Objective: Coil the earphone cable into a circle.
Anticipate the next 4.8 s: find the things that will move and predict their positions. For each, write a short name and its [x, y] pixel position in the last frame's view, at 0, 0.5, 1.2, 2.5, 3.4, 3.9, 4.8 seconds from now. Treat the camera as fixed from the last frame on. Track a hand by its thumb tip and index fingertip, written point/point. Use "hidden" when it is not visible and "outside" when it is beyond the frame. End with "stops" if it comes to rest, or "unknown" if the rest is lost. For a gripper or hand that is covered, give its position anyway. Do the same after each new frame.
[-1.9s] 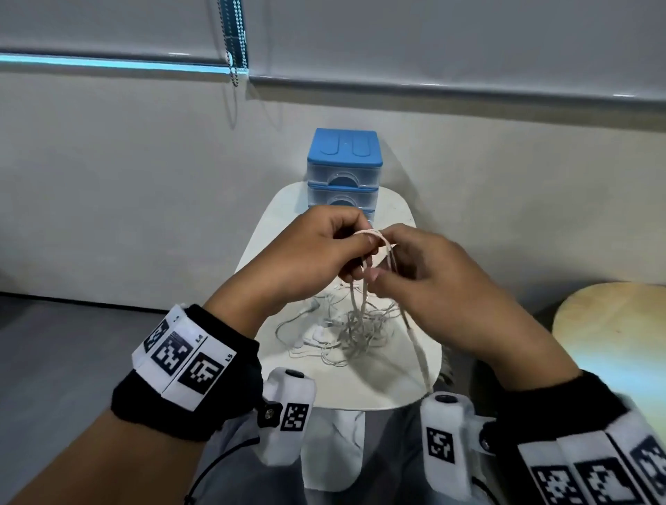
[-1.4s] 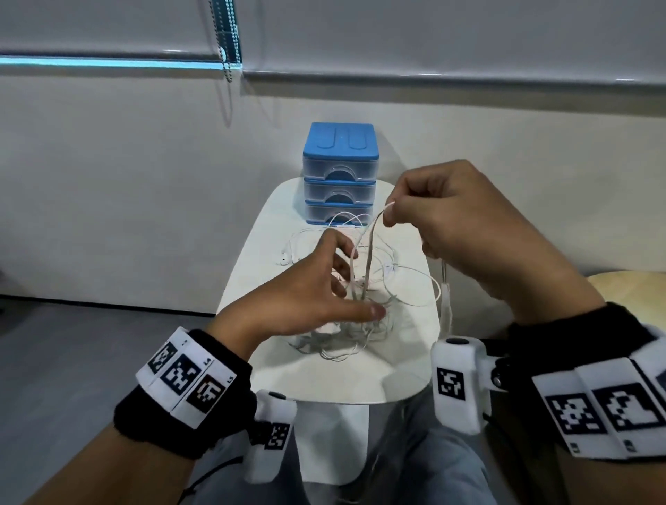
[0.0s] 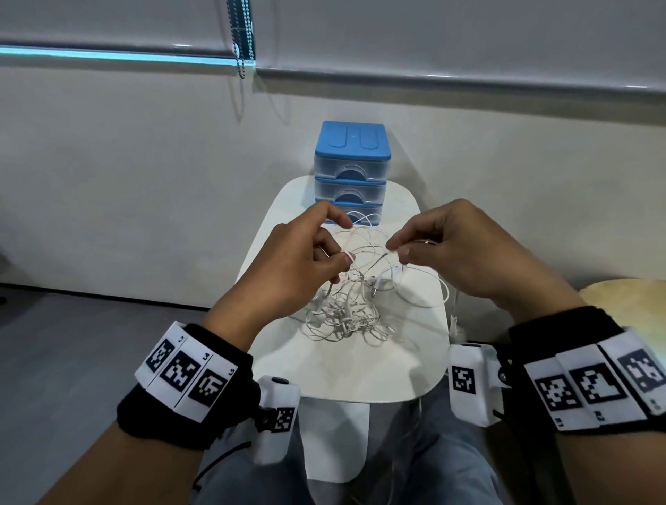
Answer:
white flat-cable earphones: [375, 258] [357, 257] [373, 265] [366, 213] [358, 224] [365, 164] [409, 195]
tangled bunch of white earphones: [346, 310] [338, 317] [340, 316] [344, 335] [344, 335] [344, 335] [341, 340]
left hand: [347, 258]/[348, 236] [354, 251]/[359, 251] [371, 269]/[365, 267] [379, 220]/[387, 240] [349, 205]/[349, 214] [372, 224]/[361, 187] [376, 265]/[367, 283]
right hand: [400, 252]/[389, 251] [369, 263]/[361, 265] [364, 260]/[371, 262] [380, 217]/[383, 187] [383, 264]/[399, 276] [388, 182]/[398, 224] [440, 173]/[428, 202]

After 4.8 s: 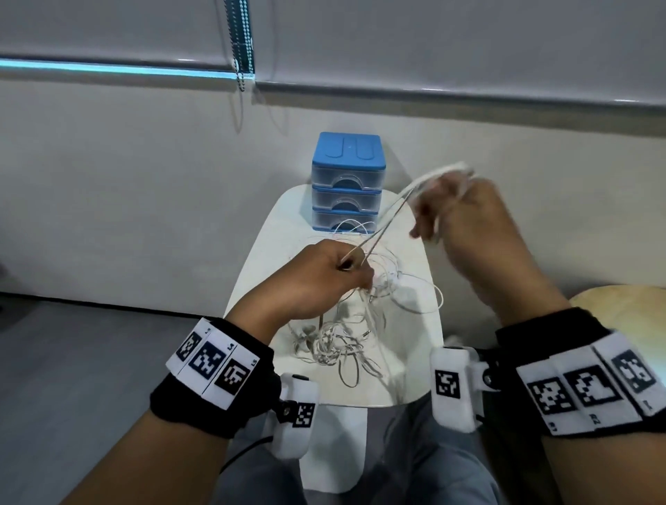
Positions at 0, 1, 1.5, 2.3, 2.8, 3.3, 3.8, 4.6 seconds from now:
white flat-cable earphones: [401, 203] [449, 236] [466, 275] [436, 256] [415, 294] [338, 252] [378, 222] [357, 263]
tangled bunch of white earphones: [335, 342] [344, 336] [342, 326] [330, 319] [321, 317] [322, 321] [326, 323] [329, 332]
left hand: [371, 271]/[362, 288] [379, 289]/[373, 300] [373, 272]/[365, 288] [345, 268]/[347, 270] [330, 243]/[348, 259] [342, 255]/[343, 268] [345, 297]/[345, 289] [347, 277]/[348, 278]
right hand: [430, 182]/[419, 210] [465, 158]/[460, 164] [417, 227]/[434, 254] [452, 241]/[456, 256] [449, 326]/[452, 313] [338, 257]/[338, 255] [411, 177]/[408, 201] [350, 268]/[355, 263]

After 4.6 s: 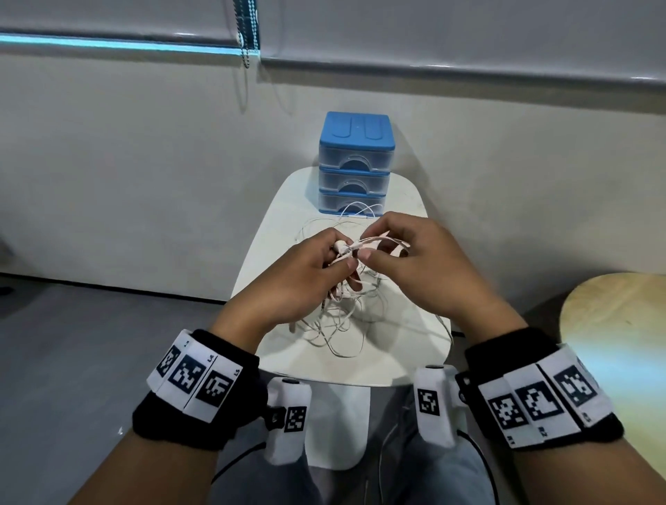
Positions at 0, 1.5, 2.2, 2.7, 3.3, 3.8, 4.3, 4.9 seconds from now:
white flat-cable earphones: [366, 244] [359, 261] [350, 250] [379, 228] [380, 230] [351, 169] [360, 203] [415, 219]
tangled bunch of white earphones: [338, 310] [338, 310] [336, 309] [325, 319] [316, 314] stops
left hand: [356, 258]/[357, 259] [354, 259]/[360, 269] [354, 254]/[347, 248] [351, 275]/[353, 263] [363, 222]/[360, 247] [264, 170]/[270, 214] [409, 230]/[402, 228] [390, 269]/[403, 300]
right hand: [359, 248]/[364, 244] [362, 268]/[365, 249] [364, 251]/[377, 266] [387, 223]/[395, 239] [395, 247]/[386, 210] [425, 192]/[419, 219] [359, 135]/[360, 160] [507, 98]/[492, 98]

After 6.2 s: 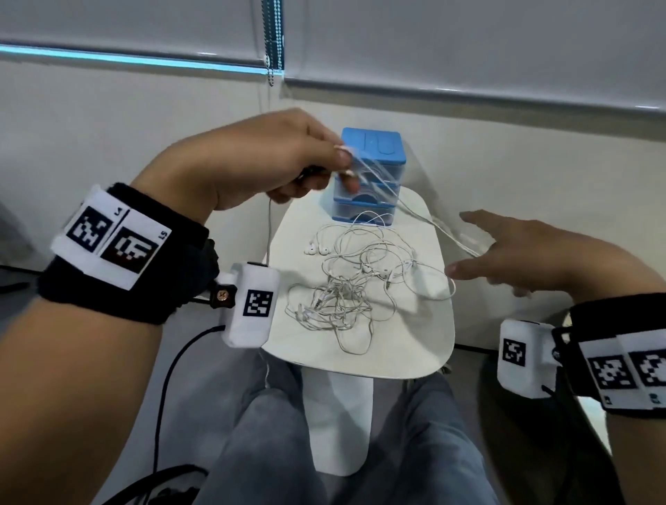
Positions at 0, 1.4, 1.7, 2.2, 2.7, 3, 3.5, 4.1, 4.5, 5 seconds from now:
white flat-cable earphones: [395, 200] [368, 163] [365, 222] [373, 221] [384, 232] stops
tangled bunch of white earphones: [333, 309] [333, 309] [333, 309] [333, 309] [333, 309] [342, 305] [324, 301] [338, 272] [330, 272] [347, 274]
left hand: [343, 158]/[349, 189] [300, 166]/[316, 160] [333, 222]/[327, 223] [336, 234]/[333, 228] [339, 234]/[335, 219] [340, 325]/[329, 297] [317, 270]/[326, 278] [336, 251]/[355, 242] [318, 236]/[342, 233] [316, 240]/[345, 233]
right hand: [441, 271]/[448, 218] [420, 161]/[414, 173] [381, 247]/[383, 235] [393, 249]/[392, 228] [376, 247]/[374, 239] [363, 316]/[364, 305] [381, 336]/[368, 326] [373, 306]/[362, 287] [385, 289]/[388, 293] [415, 283]/[415, 289]

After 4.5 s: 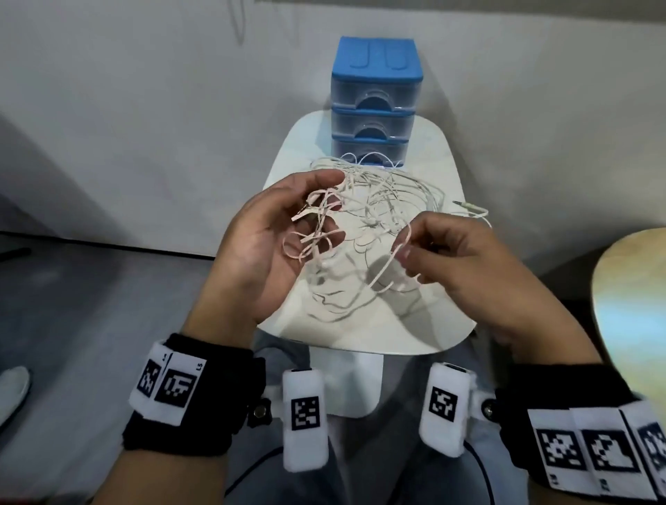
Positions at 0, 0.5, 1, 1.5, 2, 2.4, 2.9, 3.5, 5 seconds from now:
tangled bunch of white earphones: [328, 234] [349, 235] [361, 239] [382, 229] [382, 230] [369, 185] [339, 82] outside [309, 154]
left hand: [308, 189]/[340, 184] [306, 195]/[344, 184] [350, 221]/[353, 179] [377, 207]/[382, 192] [363, 195]/[365, 196] [401, 206]/[400, 205] [357, 55]/[373, 86] outside [361, 159]/[332, 146]
right hand: [398, 253]/[402, 258] [436, 244]/[437, 252] [436, 210]/[425, 200] [400, 196]/[401, 195] [403, 194]/[407, 203] [379, 130]/[378, 133] [442, 213]/[419, 198] [358, 207]/[356, 231] [331, 250]/[332, 235]

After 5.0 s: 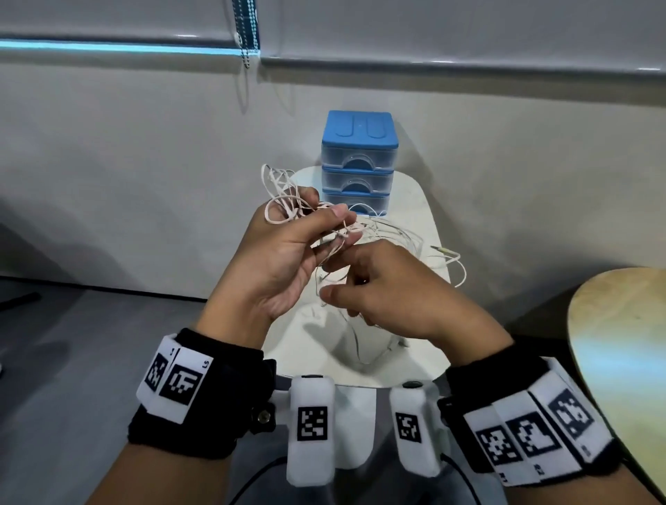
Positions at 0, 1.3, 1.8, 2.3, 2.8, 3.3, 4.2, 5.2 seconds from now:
tangled bunch of white earphones: [302, 208] [300, 212] [321, 216] [330, 225] [330, 200] [341, 228] [299, 209] [301, 241]
left hand: [345, 214]/[320, 204] [330, 231]/[302, 209] [353, 232]/[324, 209] [357, 242]/[342, 217] [357, 221]/[358, 205] [357, 247]/[357, 232] [311, 193]/[324, 214] [329, 257]/[326, 239]
right hand: [320, 290]/[321, 277] [341, 241]/[339, 240] [352, 242]/[368, 263] [494, 91]/[497, 118] [376, 192]/[383, 214] [542, 89]/[521, 103] [415, 256]/[419, 268] [394, 282]/[371, 282]

